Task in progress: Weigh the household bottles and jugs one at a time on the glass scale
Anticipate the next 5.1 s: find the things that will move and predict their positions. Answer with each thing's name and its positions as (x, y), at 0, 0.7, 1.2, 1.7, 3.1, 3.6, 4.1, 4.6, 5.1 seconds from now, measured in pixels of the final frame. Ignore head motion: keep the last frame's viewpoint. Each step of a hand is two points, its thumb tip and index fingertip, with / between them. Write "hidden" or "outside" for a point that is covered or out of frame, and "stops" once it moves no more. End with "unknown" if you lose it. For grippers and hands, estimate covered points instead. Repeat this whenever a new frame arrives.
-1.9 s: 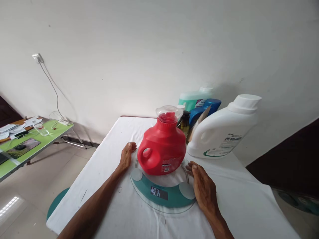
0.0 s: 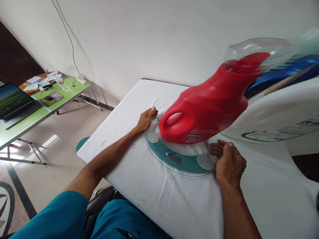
red detergent jug: (209, 106) (209, 106) (209, 106) (209, 106) (207, 105) (165, 61) (152, 66) (149, 65) (149, 65)
small clear bottle with white cap: hidden hidden hidden hidden hidden (224, 81) (224, 81) (224, 81) (230, 78)
left hand: (153, 106)/(159, 116) (154, 106)/(158, 116) (154, 106)/(158, 116) (154, 106)/(158, 116) (199, 97)/(172, 113) (159, 48)/(147, 70) (148, 54)/(142, 69) (148, 58)/(139, 59) (229, 89)/(226, 79)

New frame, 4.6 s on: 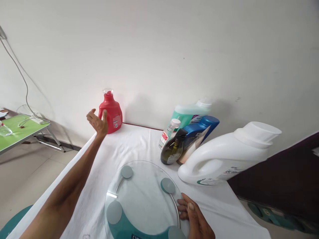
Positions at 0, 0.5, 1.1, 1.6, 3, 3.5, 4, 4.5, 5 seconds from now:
small clear bottle with white cap: (168, 133) (172, 129) (159, 126) (148, 181) (149, 190) stops
left hand: (106, 111)/(99, 111) (174, 138)/(170, 129) (163, 130)/(160, 124) (156, 189)/(150, 177) (109, 165)/(117, 165) stops
right hand: (190, 199)/(179, 195) (193, 201)/(181, 196) (195, 201)/(179, 195) (190, 204)/(177, 198) (187, 203)/(175, 196) stops

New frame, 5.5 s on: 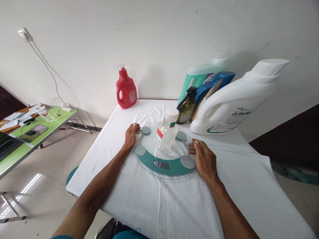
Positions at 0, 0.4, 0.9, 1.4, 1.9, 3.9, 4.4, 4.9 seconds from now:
small clear bottle with white cap: (167, 131) (167, 131) (167, 131) (167, 131) (168, 130) (143, 92) stops
translucent jug of green liquid: (198, 80) (198, 80) (198, 80) (198, 80) (198, 80) (198, 80) (201, 78) (163, 77)
left hand: (134, 122)/(140, 127) (134, 122)/(140, 127) (134, 122)/(139, 126) (142, 126)/(144, 114) (179, 144)/(165, 129) (199, 85)/(190, 83) (207, 73)/(194, 79) (169, 69)/(158, 75)

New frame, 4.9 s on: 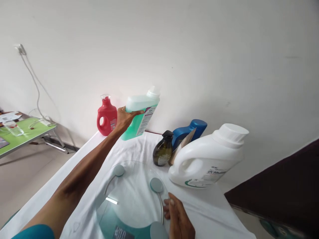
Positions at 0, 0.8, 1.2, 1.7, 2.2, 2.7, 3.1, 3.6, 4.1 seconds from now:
translucent jug of green liquid: (139, 118) (133, 175) (135, 173) (139, 169) stops
left hand: (145, 112)/(135, 114) (129, 183)/(117, 173) (126, 182)/(123, 168) (96, 161)/(105, 169) (100, 162)/(106, 171) stops
right hand: (172, 200)/(167, 197) (166, 202)/(163, 206) (167, 201)/(163, 202) (165, 200)/(163, 197) stops

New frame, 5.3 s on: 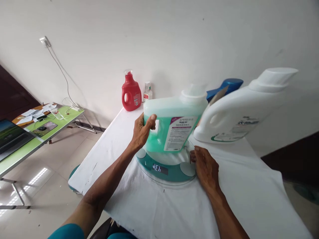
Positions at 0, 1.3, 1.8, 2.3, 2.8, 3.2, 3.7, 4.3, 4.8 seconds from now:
translucent jug of green liquid: (169, 124) (131, 99) stops
dark olive pump bottle: hidden (190, 113) (190, 113) (190, 113) (191, 113) (175, 112) (166, 131) (166, 135) (166, 135)
left hand: (156, 114)/(154, 125) (126, 89)/(122, 98) (125, 89)/(121, 98) (174, 103)/(164, 87) (199, 118)/(191, 111) (185, 116)/(176, 109) (178, 139)/(168, 128) (176, 146)/(168, 131) (137, 122)/(141, 127)

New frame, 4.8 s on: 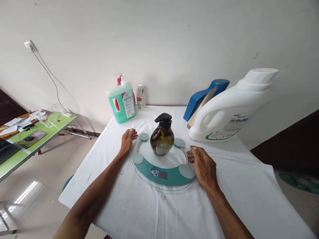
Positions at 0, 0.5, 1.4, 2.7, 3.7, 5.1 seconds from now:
dark olive pump bottle: (162, 138) (162, 138) (162, 138) (162, 138) (162, 138) (143, 101)
left hand: (132, 126)/(137, 130) (135, 128)/(138, 133) (139, 133)/(139, 135) (140, 135)/(139, 135) (154, 142)/(144, 122) (148, 105)/(141, 100)

